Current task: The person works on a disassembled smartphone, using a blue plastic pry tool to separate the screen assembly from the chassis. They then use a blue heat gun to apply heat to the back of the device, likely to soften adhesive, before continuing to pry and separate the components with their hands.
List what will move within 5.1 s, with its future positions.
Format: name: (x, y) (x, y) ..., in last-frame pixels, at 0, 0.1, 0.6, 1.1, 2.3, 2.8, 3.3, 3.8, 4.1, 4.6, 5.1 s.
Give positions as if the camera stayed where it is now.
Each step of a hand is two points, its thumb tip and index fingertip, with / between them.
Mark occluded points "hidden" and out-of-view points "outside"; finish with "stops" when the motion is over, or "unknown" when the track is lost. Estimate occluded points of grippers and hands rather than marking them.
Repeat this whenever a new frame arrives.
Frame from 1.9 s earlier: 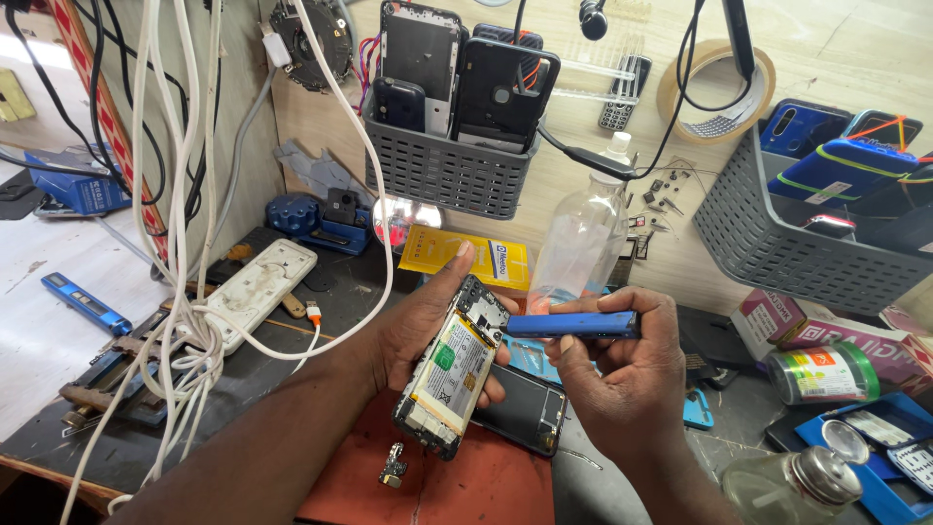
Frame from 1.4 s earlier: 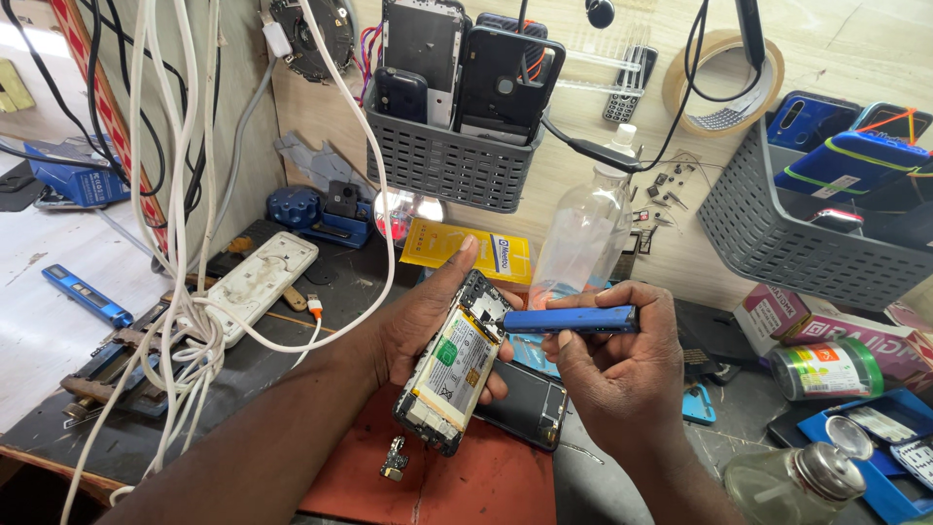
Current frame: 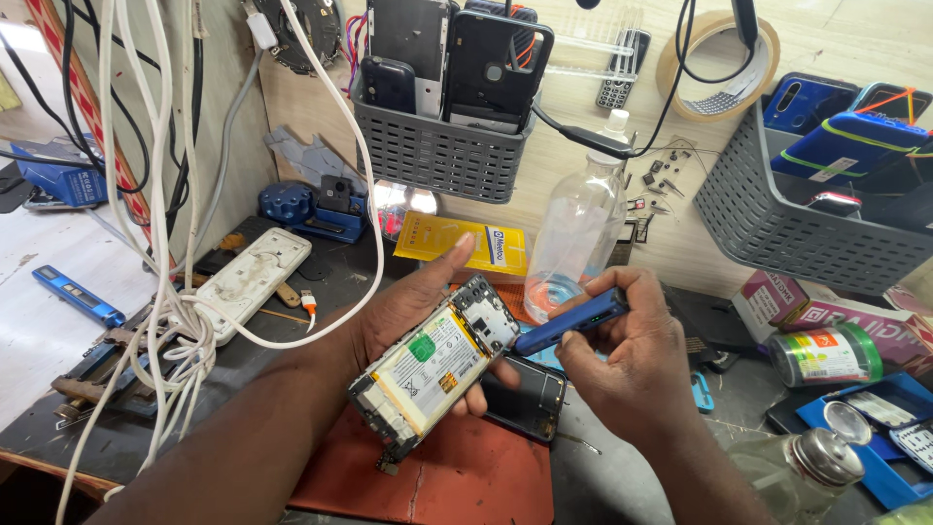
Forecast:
blue pen-shaped electric screwdriver: (570, 322) (566, 327) (592, 308) (592, 297) (584, 305) stops
left hand: (457, 233)/(523, 328) (463, 242)/(527, 336) (469, 251)/(509, 349) (470, 257)/(520, 319) (466, 255)/(512, 324) (466, 254)/(513, 323) (466, 253)/(511, 323) stops
right hand: (569, 334)/(594, 290) (567, 339)/(589, 294) (593, 317)/(628, 263) (583, 310)/(629, 276) (576, 318)/(613, 283) stops

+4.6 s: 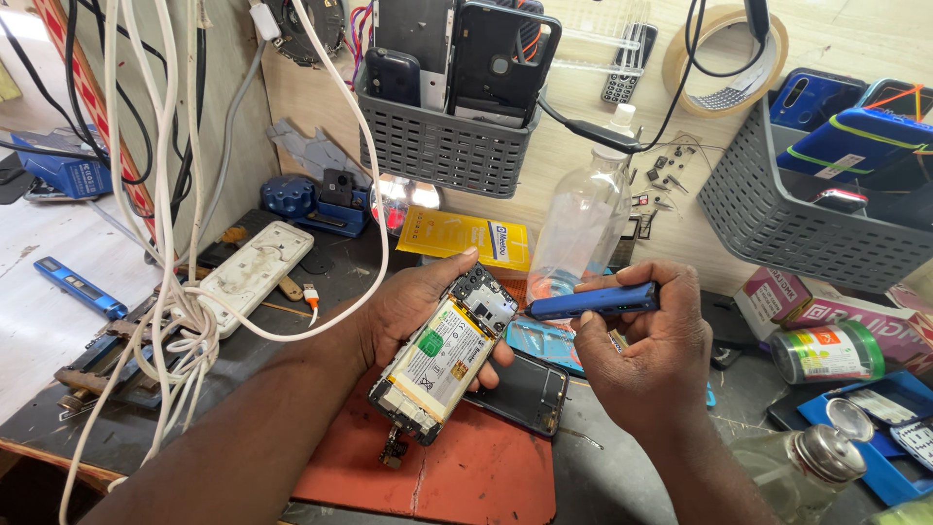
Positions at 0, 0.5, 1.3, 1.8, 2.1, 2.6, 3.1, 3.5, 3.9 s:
opened smartphone with exposed battery: (443, 353) (443, 353) (438, 369) (445, 372) (446, 372) (446, 372) (445, 372) (436, 361) (437, 365)
blue pen-shaped electric screwdriver: (592, 302) (592, 302) (608, 295) (577, 302) (578, 304) (577, 307) (583, 307) (576, 320) (589, 308)
black and silver motherboard cover: (485, 299) (485, 299) (488, 323) (493, 323) (492, 323) (492, 323) (491, 323) (487, 310) (487, 317)
left hand: (468, 252)/(509, 316) (467, 252)/(508, 316) (483, 272)/(506, 346) (486, 272)/(517, 339) (485, 272)/(517, 337) (484, 274)/(514, 342) (484, 272)/(510, 340) (472, 258)/(515, 327) (480, 268)/(508, 338)
right hand: (585, 314)/(624, 278) (586, 314)/(624, 279) (608, 308)/(653, 272) (573, 316)/(615, 282) (569, 316)/(609, 282) (571, 318)/(608, 285) (579, 318)/(620, 284) (579, 330)/(606, 288) (585, 323)/(625, 280)

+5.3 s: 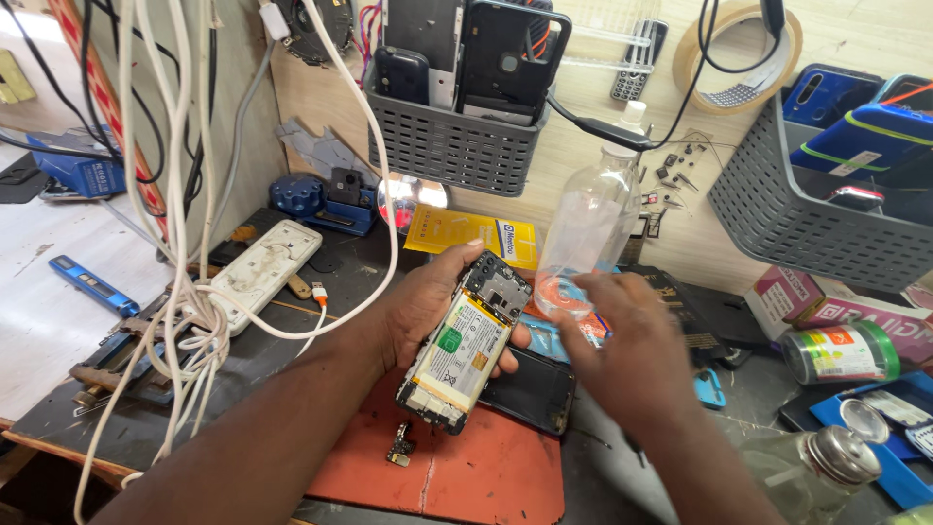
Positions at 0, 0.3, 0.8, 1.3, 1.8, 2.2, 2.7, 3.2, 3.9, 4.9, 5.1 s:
blue pen-shaped electric screwdriver: hidden hidden (631, 365) (631, 365) (631, 365) (644, 405) (679, 294) (634, 286) (616, 299) (594, 297) (593, 297)
left hand: (477, 238)/(532, 285) (485, 249)/(539, 293) (488, 252)/(533, 303) (487, 257)/(519, 302) (486, 256)/(518, 299) (474, 245)/(520, 295) (470, 239)/(523, 287) (466, 235)/(529, 279) (467, 234)/(529, 279) stops
right hand: (562, 321)/(578, 279) (513, 324)/(525, 280) (511, 323)/(522, 285) (502, 325)/(510, 288) (504, 331)/(510, 289) (593, 330)/(631, 299) (641, 292)/(653, 290) (611, 303)/(642, 269) (591, 316)/(617, 281) (578, 314)/(603, 278) (574, 316)/(602, 279)

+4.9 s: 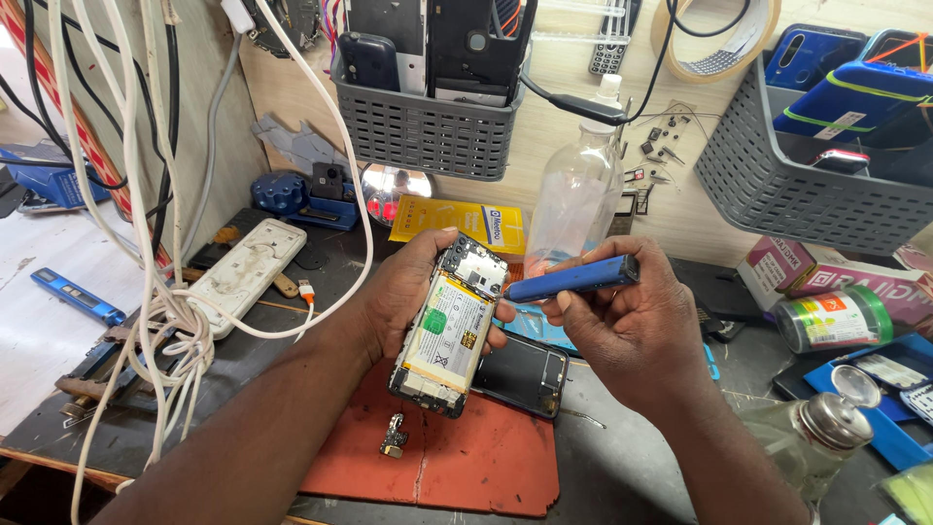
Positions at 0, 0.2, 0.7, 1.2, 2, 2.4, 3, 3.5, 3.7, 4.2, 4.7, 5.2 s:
opened smartphone with exposed battery: (448, 327) (449, 327) (450, 326) (448, 325) (443, 339) (445, 345) (451, 348) (458, 355) (460, 356) (449, 342) (463, 336) (468, 350)
blue pen-shaped electric screwdriver: (571, 279) (570, 279) (574, 279) (568, 281) (574, 291) (624, 302) (624, 312) (624, 325) stops
black and silver motherboard cover: (477, 267) (477, 267) (478, 267) (477, 265) (486, 281) (487, 291) (491, 291) (494, 296) (492, 295) (563, 300) (542, 339) (533, 378)
left hand: (450, 229)/(514, 269) (452, 229)/(513, 272) (454, 229)/(515, 270) (452, 227)/(512, 272) (464, 237)/(517, 303) (474, 248)/(508, 321) (475, 251)/(516, 312) (484, 256)/(525, 311) (483, 252)/(523, 293) (470, 238)/(507, 307) (476, 233)/(506, 279) (491, 250)/(533, 304)
right hand: (564, 298)/(588, 260) (561, 300)/(588, 262) (567, 298)/(592, 257) (565, 300)/(587, 263) (572, 308)/(593, 271) (623, 302)/(643, 283) (508, 328)/(544, 251) (511, 330)/(530, 249) (501, 328)/(518, 253) (597, 289)/(592, 266) (498, 335)/(509, 306) (502, 335)/(518, 330)

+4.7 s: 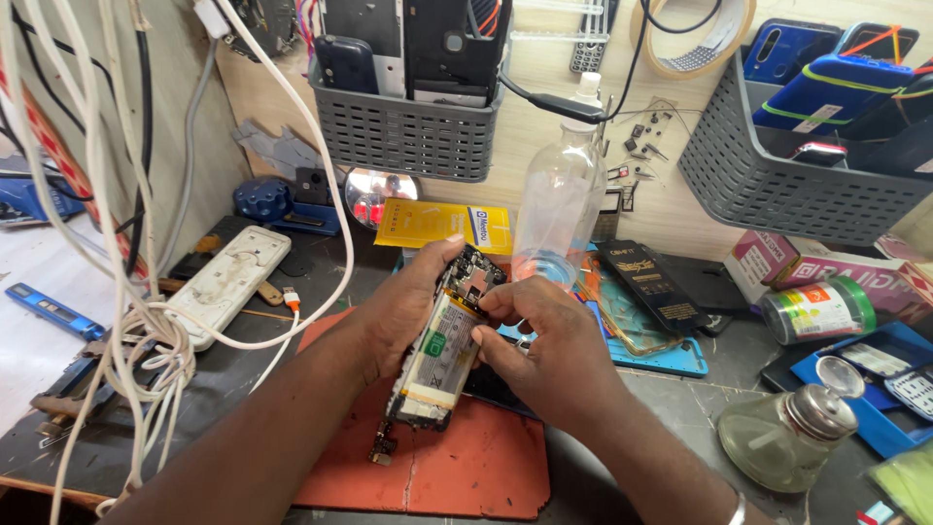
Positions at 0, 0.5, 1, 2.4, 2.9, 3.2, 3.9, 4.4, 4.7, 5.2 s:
opened smartphone with exposed battery: (445, 338) (451, 352) (451, 351) (456, 357) (456, 358) (460, 359) (450, 311) (446, 303) (435, 287) (441, 288)
black and silver motherboard cover: (523, 338) (516, 377) (524, 342) hidden (526, 351) (512, 369) (501, 371) hidden hidden hidden
left hand: (455, 234)/(487, 279) (470, 251)/(515, 303) (474, 253)/(518, 306) (479, 259)/(520, 319) (477, 261)/(517, 308) (484, 263)/(516, 329) (416, 228)/(469, 267) (402, 236)/(466, 259) (377, 233)/(450, 247) (388, 238)/(457, 243)
right hand: (480, 336)/(490, 306) (484, 335)/(500, 330) (470, 334)/(478, 309) (479, 328)/(479, 310) (477, 327)/(474, 304) (481, 325)/(487, 317) (434, 373)/(452, 339) (443, 359)/(451, 333) (441, 358)/(449, 327) (442, 367)/(452, 357)

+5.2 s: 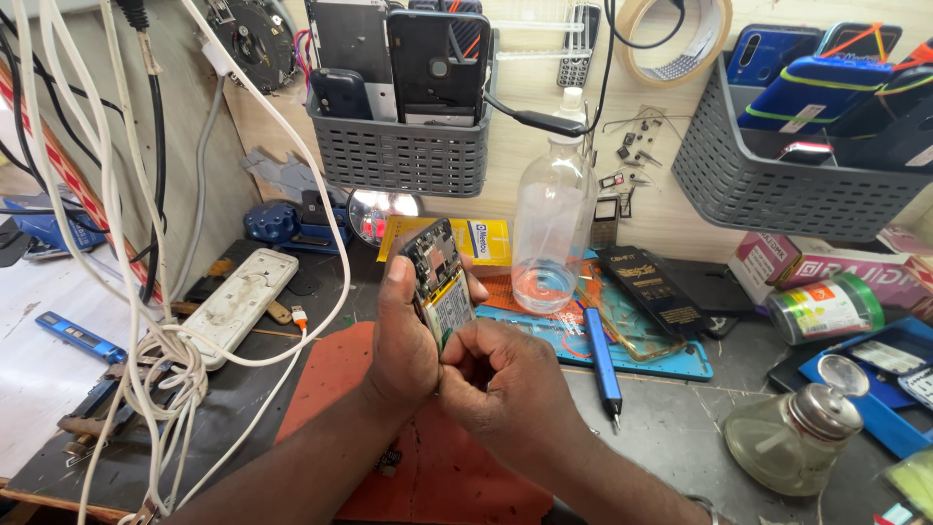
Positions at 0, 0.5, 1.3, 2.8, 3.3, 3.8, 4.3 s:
opened smartphone with exposed battery: (442, 303) (433, 299) (461, 309) (454, 314) (466, 323) (465, 295) (463, 292)
left hand: (389, 258)/(456, 259) (389, 257)/(445, 250) (435, 277)/(474, 238) (437, 273)/(476, 237) (459, 296)/(497, 253) (466, 290)/(482, 238) (465, 291)/(471, 230)
right hand: (446, 380)/(455, 371) (443, 372)/(449, 351) (458, 344)/(471, 351) (451, 361)/(462, 347) (459, 362)/(458, 359) (469, 345)/(472, 356) (469, 346)/(472, 347)

